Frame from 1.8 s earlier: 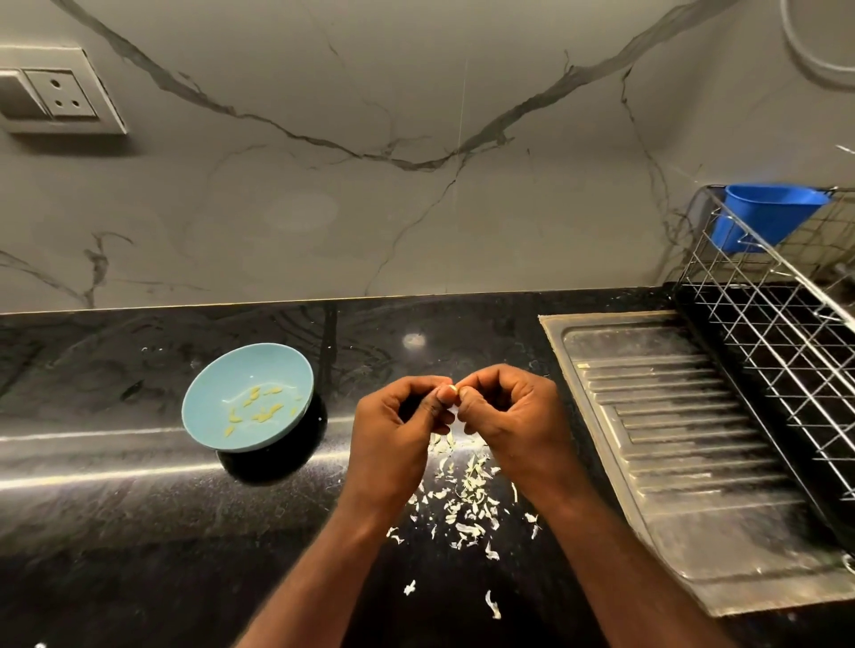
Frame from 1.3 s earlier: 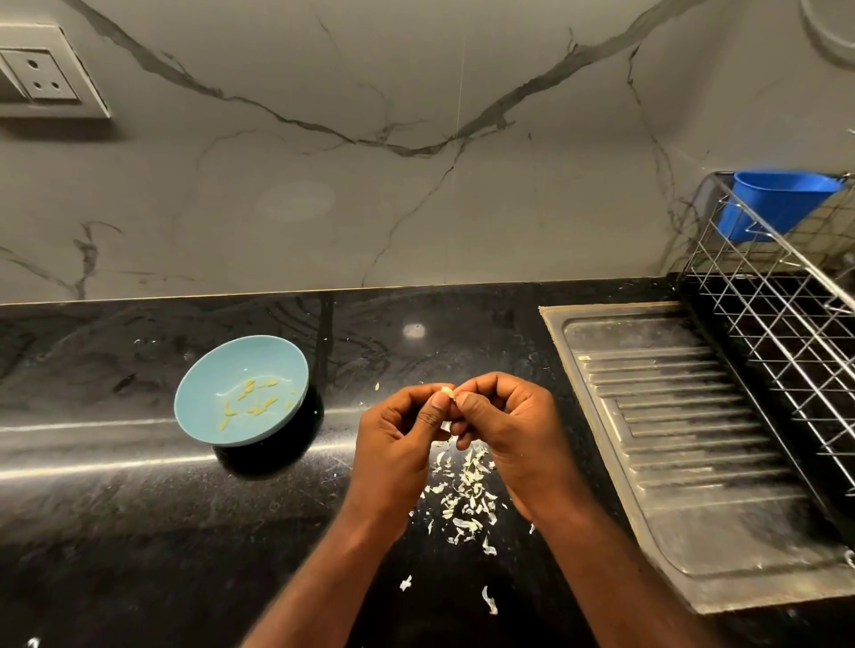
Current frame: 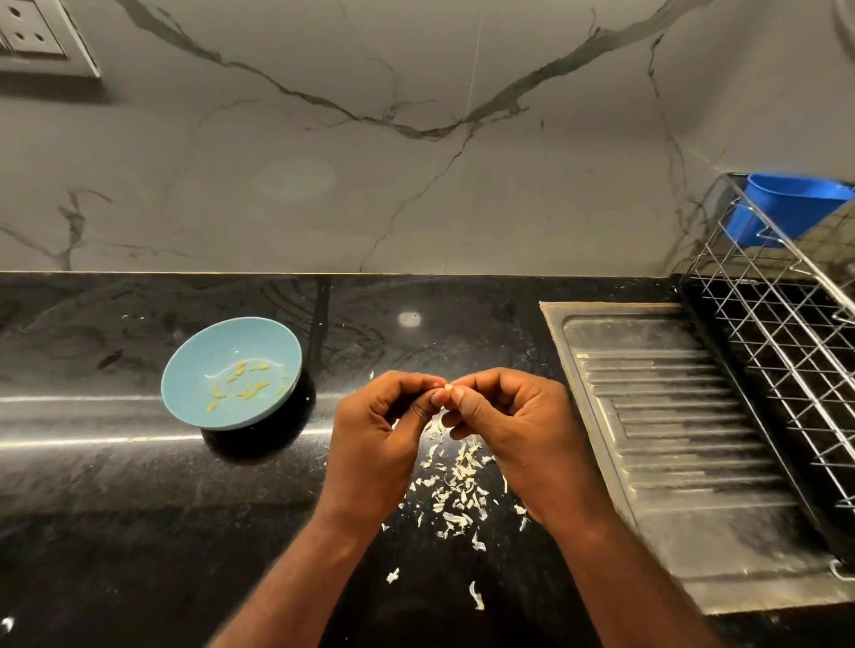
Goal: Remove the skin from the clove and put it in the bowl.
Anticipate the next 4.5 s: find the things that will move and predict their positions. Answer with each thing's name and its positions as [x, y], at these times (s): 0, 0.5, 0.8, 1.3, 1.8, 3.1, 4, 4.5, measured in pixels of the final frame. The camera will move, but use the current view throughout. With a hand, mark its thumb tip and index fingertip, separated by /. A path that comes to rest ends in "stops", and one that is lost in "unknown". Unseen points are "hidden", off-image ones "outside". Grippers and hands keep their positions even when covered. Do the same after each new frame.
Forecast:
small garlic clove: [448, 387] [449, 383] [444, 384] [432, 378] [439, 380] [450, 383] [442, 389] [443, 394]
left hand: [444, 397]/[448, 384] [443, 391]/[446, 378] [441, 387]/[451, 380] [425, 379]/[442, 371] [434, 389]/[447, 367] [449, 402]/[452, 367] [442, 392]/[442, 376] [443, 399]/[446, 382]

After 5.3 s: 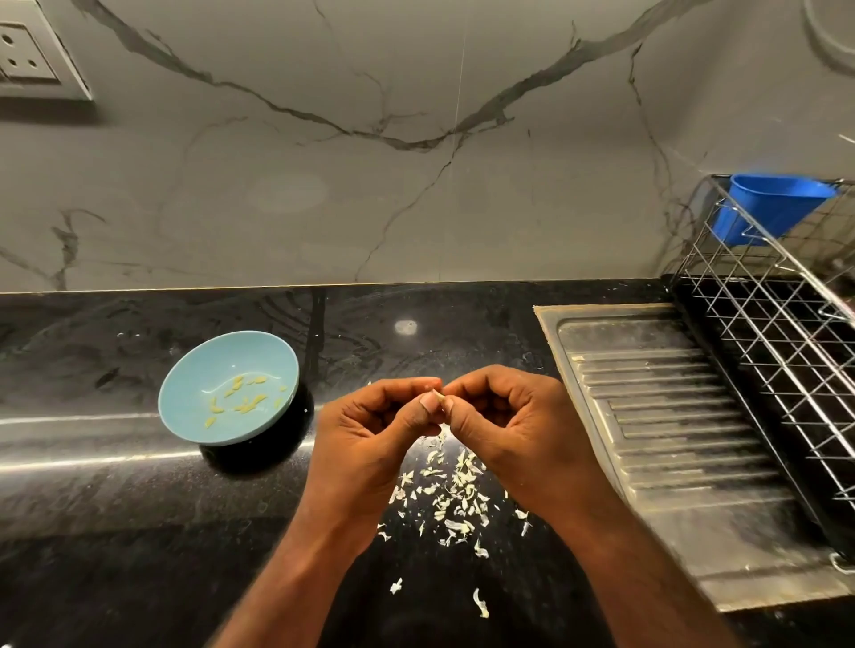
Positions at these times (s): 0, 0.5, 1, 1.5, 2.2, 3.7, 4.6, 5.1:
small garlic clove: [440, 397] [441, 405] [415, 417] hidden hidden [257, 400] stops
small garlic clove: hidden hidden hidden hidden hidden [437, 453] [431, 438] [447, 411]
left hand: [434, 402]/[439, 386] [443, 407]/[448, 393] [418, 422]/[415, 395] [291, 383]/[276, 359] [291, 384]/[288, 376] [380, 439]/[385, 433] [426, 436]/[436, 445] [433, 432]/[435, 440]
right hand: [438, 401]/[438, 397] [441, 397]/[446, 406] [477, 410]/[476, 443] [442, 430]/[462, 459] [415, 450]/[422, 450] [449, 451]/[437, 453] [439, 440]/[427, 432] [445, 416]/[441, 411]

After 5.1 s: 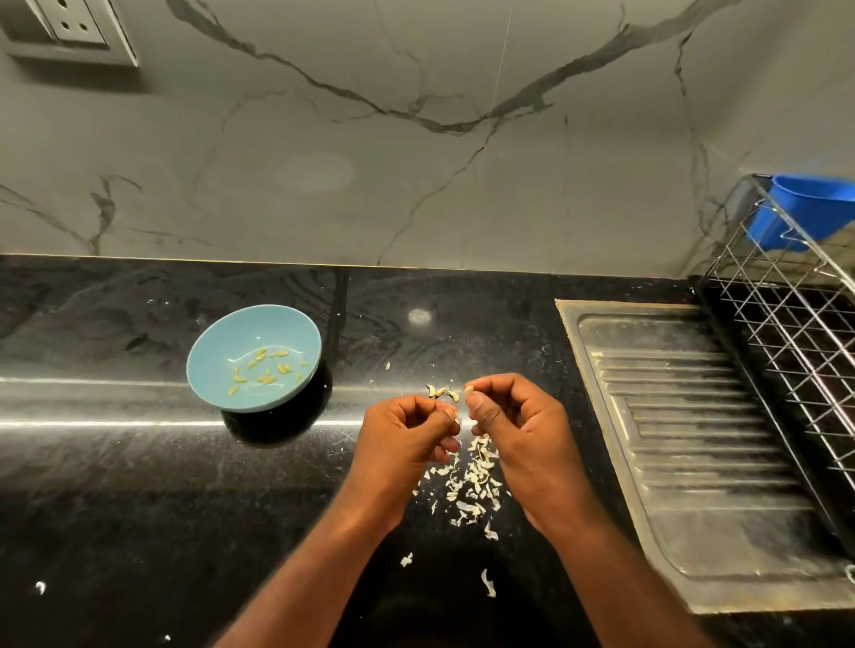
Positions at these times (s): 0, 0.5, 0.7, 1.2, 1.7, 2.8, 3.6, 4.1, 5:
small garlic clove: [470, 393] [473, 400] [471, 402] [463, 416] [464, 423] [480, 405] [477, 393] [484, 389] [492, 374]
left hand: [454, 412]/[456, 420] [461, 407]/[469, 395] [470, 408]/[476, 400] [467, 418]/[462, 429] [463, 424]/[458, 437] [465, 423]/[454, 425] [472, 405]/[475, 388] [476, 404]/[483, 383] [495, 388]/[498, 371]
right hand: [467, 397]/[464, 392] [478, 403]/[475, 393] [475, 404]/[473, 397] [470, 415]/[463, 409] [473, 419]/[460, 419] [489, 407]/[478, 400] [484, 396]/[474, 400] [481, 387]/[482, 396] [487, 378]/[488, 386]

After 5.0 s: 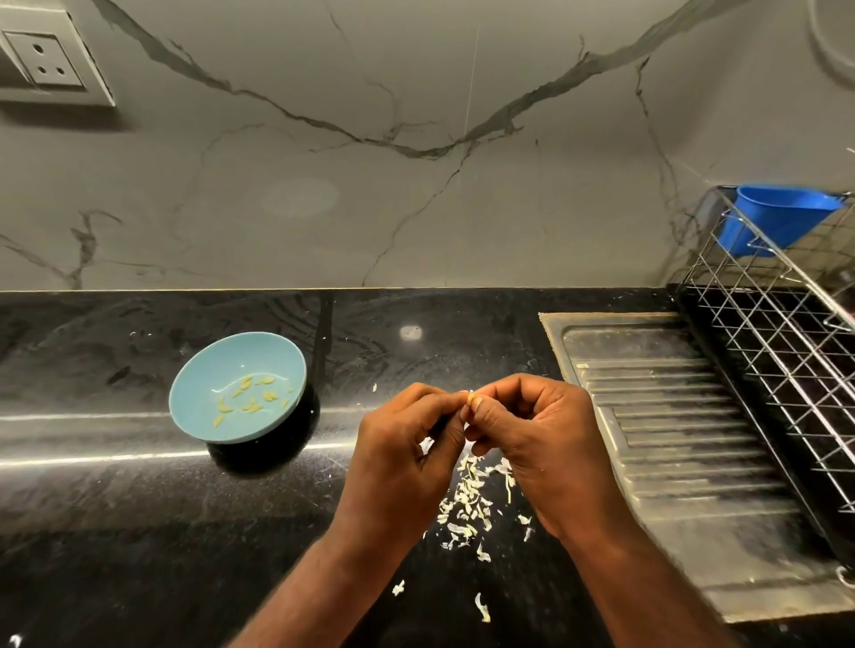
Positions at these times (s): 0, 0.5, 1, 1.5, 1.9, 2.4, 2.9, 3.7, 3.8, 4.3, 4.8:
small garlic clove: [470, 397] [465, 390] [452, 385] [452, 387] [445, 397] [450, 397] [446, 397] [448, 398] [448, 397] [444, 399] [443, 392]
left hand: [473, 411]/[476, 393] [463, 399]/[475, 393] [450, 391]/[465, 394] [451, 392]/[462, 393] [439, 391]/[449, 402] [446, 391]/[457, 400] [444, 393]/[454, 404] [445, 395]/[452, 398] [445, 394]/[452, 399] stops
right hand: [465, 401]/[466, 409] [460, 389]/[468, 403] [480, 381]/[491, 418] [454, 395]/[454, 392] [446, 405]/[443, 397] [452, 397]/[457, 403] [443, 405]/[445, 404] [446, 405]/[447, 398] [447, 408]/[450, 403] [446, 405]/[458, 412] [445, 402]/[442, 393]

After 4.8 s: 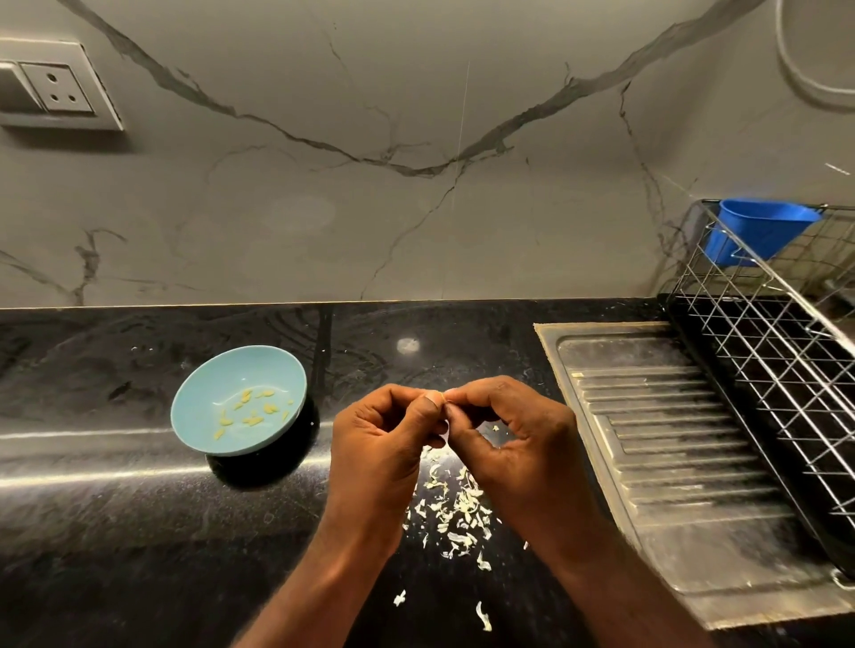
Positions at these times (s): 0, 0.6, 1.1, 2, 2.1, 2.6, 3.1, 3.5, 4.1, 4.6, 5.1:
small garlic clove: [442, 398] [446, 404] [462, 412] [464, 408] [461, 411] [443, 402] [450, 416] [455, 421] [452, 421] [447, 416] [318, 389]
left hand: [437, 398]/[447, 409] [441, 402]/[451, 402] [462, 412]/[473, 389] [468, 415]/[472, 387] [471, 415]/[474, 401] [463, 420]/[451, 400] [455, 426]/[460, 422] [464, 431]/[463, 430] [459, 429]/[455, 431] [439, 430]/[444, 433] [386, 464]/[390, 474]
right hand: [444, 408]/[441, 399] [443, 411]/[451, 412] [453, 416]/[469, 413] [474, 416]/[478, 416] [471, 416]/[475, 416] [469, 408]/[491, 409] [484, 413]/[464, 405] [460, 420]/[460, 397] [456, 419]/[463, 385] [453, 403]/[456, 385] [319, 393]/[319, 378]

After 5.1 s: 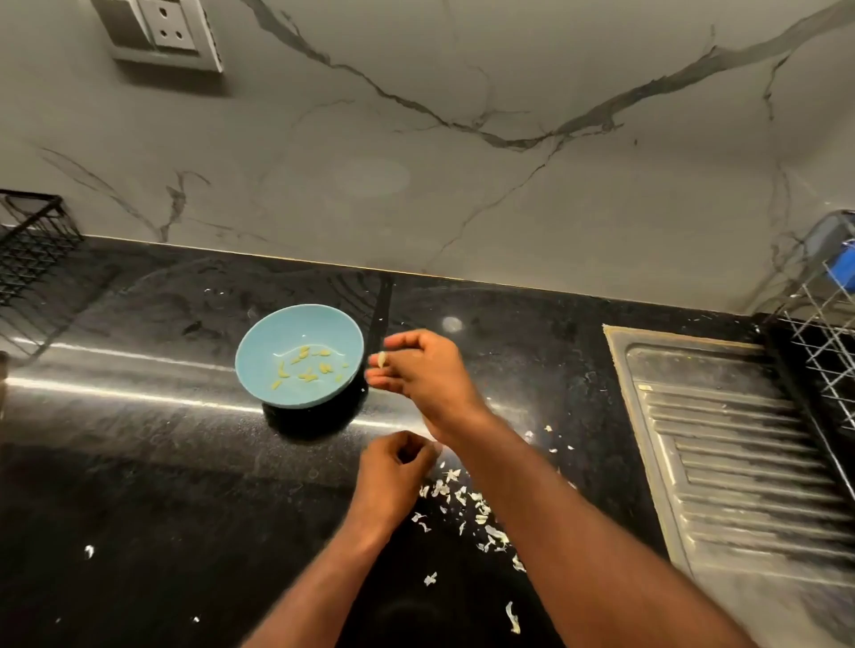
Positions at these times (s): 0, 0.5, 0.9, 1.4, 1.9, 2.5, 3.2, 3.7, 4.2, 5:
small garlic clove: hidden hidden [474, 432] [463, 432] [497, 414] [542, 403] [557, 404] [556, 406] [538, 408] [531, 394]
left hand: [436, 446]/[439, 457] [461, 452]/[444, 471] [439, 462]/[454, 449] [437, 437]/[448, 426] [486, 436]/[480, 417] [533, 403]/[542, 393] [548, 406]/[553, 394] [539, 409]/[545, 392] [518, 412]/[536, 396] [515, 396]/[532, 399]
right hand: [382, 364]/[385, 348] [461, 383]/[461, 405] [525, 426]/[515, 430] [465, 427]/[458, 426] [506, 418]/[494, 401] [535, 403]/[532, 403] [547, 403]/[552, 411] [544, 403]/[546, 405] [523, 407]/[532, 412] [553, 412]/[541, 427]

